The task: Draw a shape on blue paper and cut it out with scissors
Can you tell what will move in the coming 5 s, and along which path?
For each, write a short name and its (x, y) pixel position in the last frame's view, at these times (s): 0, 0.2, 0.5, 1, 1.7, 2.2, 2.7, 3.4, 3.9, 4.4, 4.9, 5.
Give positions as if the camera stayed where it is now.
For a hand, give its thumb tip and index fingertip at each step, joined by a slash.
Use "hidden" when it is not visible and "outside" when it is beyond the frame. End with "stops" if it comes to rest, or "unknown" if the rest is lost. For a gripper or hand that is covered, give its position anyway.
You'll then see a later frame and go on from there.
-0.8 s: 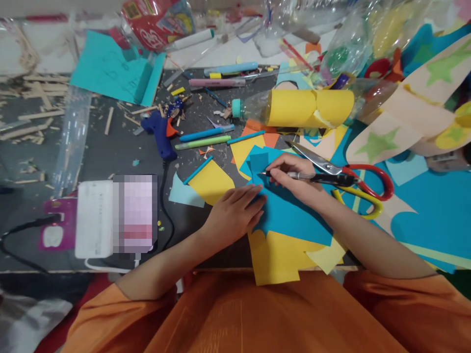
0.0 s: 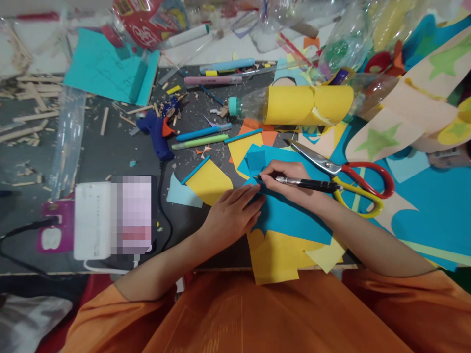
black pen: (298, 182) (297, 181) (299, 182) (299, 180) (301, 178) (304, 175) (302, 177) (308, 171) (299, 182) stops
left hand: (257, 210)/(263, 199) (258, 210)/(264, 199) (258, 210)/(264, 199) (259, 210)/(262, 202) (257, 209)/(261, 200) (258, 210)/(263, 201) (259, 209)/(263, 201) (262, 214)/(267, 200) (265, 222)/(269, 201) stops
right hand: (260, 178)/(262, 184) (261, 176)/(265, 182) (262, 174)/(265, 181) (260, 176)/(263, 184) (263, 180)/(269, 187) (268, 169)/(272, 178) (265, 170)/(268, 179) (271, 163)/(275, 171) (261, 177)/(263, 186) (261, 178)/(262, 186) (265, 174)/(266, 184) (264, 174)/(266, 184)

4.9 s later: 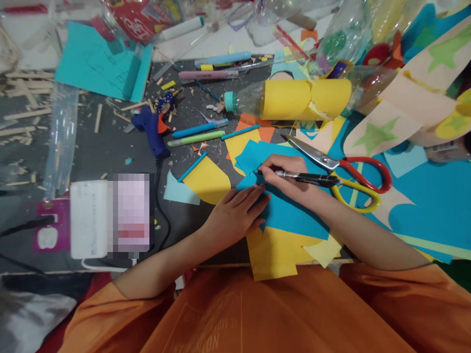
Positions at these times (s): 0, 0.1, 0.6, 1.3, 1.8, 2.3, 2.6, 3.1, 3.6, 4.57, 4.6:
black pen: (297, 176) (296, 179) (299, 176) (309, 167) (305, 172) (310, 167) (309, 166) (310, 166) (300, 176) (312, 163) (313, 163)
right hand: (262, 170)/(264, 181) (261, 170)/(263, 181) (266, 169)/(270, 177) (273, 166)/(283, 175) (267, 175)/(275, 184) (273, 168)/(282, 177) (272, 169)/(282, 179) (273, 166)/(282, 175) (264, 177)/(271, 187) (274, 164)/(283, 174) (275, 164)/(284, 174)

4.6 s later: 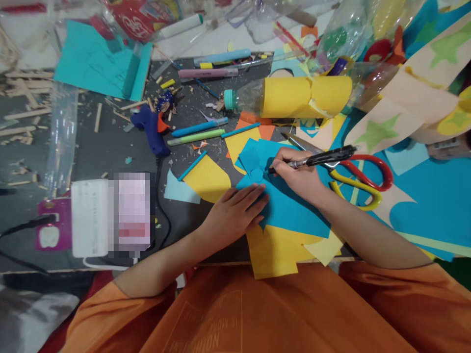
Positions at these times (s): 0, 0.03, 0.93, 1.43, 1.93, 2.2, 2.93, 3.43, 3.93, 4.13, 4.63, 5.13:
black pen: (312, 161) (313, 161) (297, 171) (307, 160) (311, 158) (315, 155) (309, 161) (303, 168) stops
small blue paper cutout: (252, 163) (252, 163) (251, 163) (252, 161) (253, 160) (255, 159) (256, 150) stops
left hand: (262, 213)/(267, 199) (262, 213)/(267, 199) (262, 212)/(266, 199) (259, 209)/(262, 198) (259, 209)/(262, 197) (258, 208)/(262, 193) (253, 205)/(258, 188) (251, 203)/(257, 188) stops
right hand: (274, 162)/(283, 172) (275, 162)/(284, 172) (261, 174)/(267, 182) (267, 158)/(274, 169) (271, 159)/(280, 169) (274, 158)/(281, 169) (267, 156)/(280, 167) (264, 162)/(276, 172) (263, 167)/(275, 175) (262, 167)/(276, 176) (263, 166)/(276, 175) (261, 170)/(274, 178)

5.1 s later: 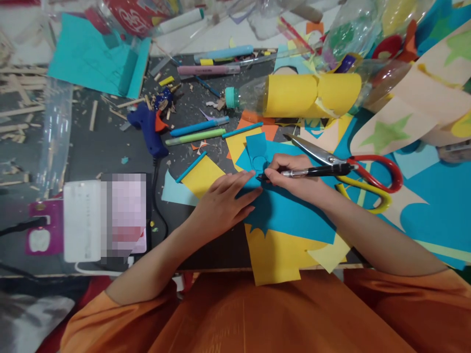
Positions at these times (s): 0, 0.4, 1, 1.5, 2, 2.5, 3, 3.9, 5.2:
black pen: (306, 173) (307, 171) (307, 171) (307, 168) (309, 167) (327, 159) (321, 161) (325, 157) (324, 166)
small blue paper cutout: (257, 151) (257, 151) (257, 150) (257, 150) (257, 150) (258, 151) (258, 150) (258, 150) (246, 149)
right hand: (264, 173)/(277, 181) (264, 175)/(278, 183) (265, 176)/(281, 183) (266, 178)/(283, 183) (268, 178)/(287, 183) (283, 160)/(289, 171) (274, 157)/(290, 169) (278, 157)/(294, 171) (272, 161)/(283, 166)

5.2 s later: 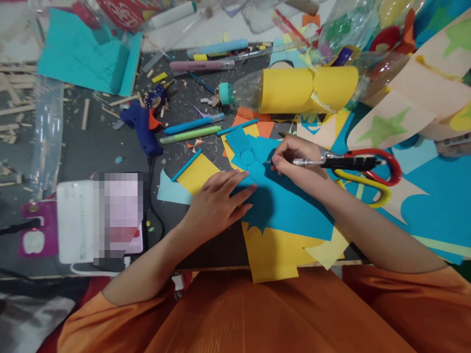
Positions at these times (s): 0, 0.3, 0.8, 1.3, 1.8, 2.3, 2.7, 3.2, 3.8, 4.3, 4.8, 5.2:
black pen: (321, 163) (316, 162) (319, 160) (318, 162) (316, 165) (315, 166) (330, 150) (316, 166) (308, 164) (306, 160) (306, 162) (308, 164)
small blue paper cutout: (242, 146) (242, 147) (242, 147) (243, 147) (243, 146) (243, 146) (252, 164) (251, 175) stops
left hand: (249, 203)/(254, 188) (249, 203)/(254, 189) (249, 202)/(253, 188) (249, 202)/(253, 188) (248, 202)/(253, 189) (248, 201)/(253, 188) (251, 208)/(255, 197) (255, 215)/(262, 199) stops
right hand: (268, 158)/(279, 163) (268, 160)/(283, 168) (270, 159)/(286, 170) (270, 165)/(286, 174) (270, 169)/(285, 176) (269, 171)/(286, 179) (280, 141)/(287, 158) (262, 171)/(270, 167) (263, 167)/(283, 173) (263, 170)/(281, 178) (262, 167)/(282, 176) (261, 162)/(281, 171)

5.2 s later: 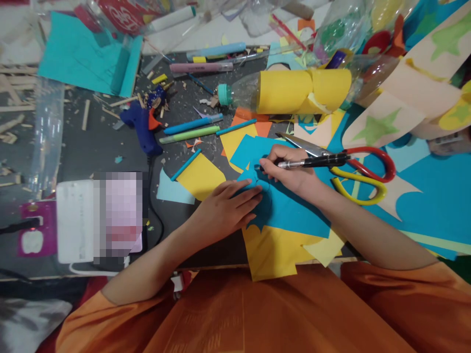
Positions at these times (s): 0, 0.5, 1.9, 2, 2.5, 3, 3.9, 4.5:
black pen: (304, 163) (304, 164) (323, 152) (322, 151) (318, 155) (309, 158) stops
right hand: (259, 161)/(278, 170) (258, 159)/(275, 171) (273, 140)/(288, 156) (272, 140)/(287, 154) (268, 148)/(284, 162) (263, 155)/(280, 164) (267, 155)/(282, 166) (268, 161)/(287, 169)

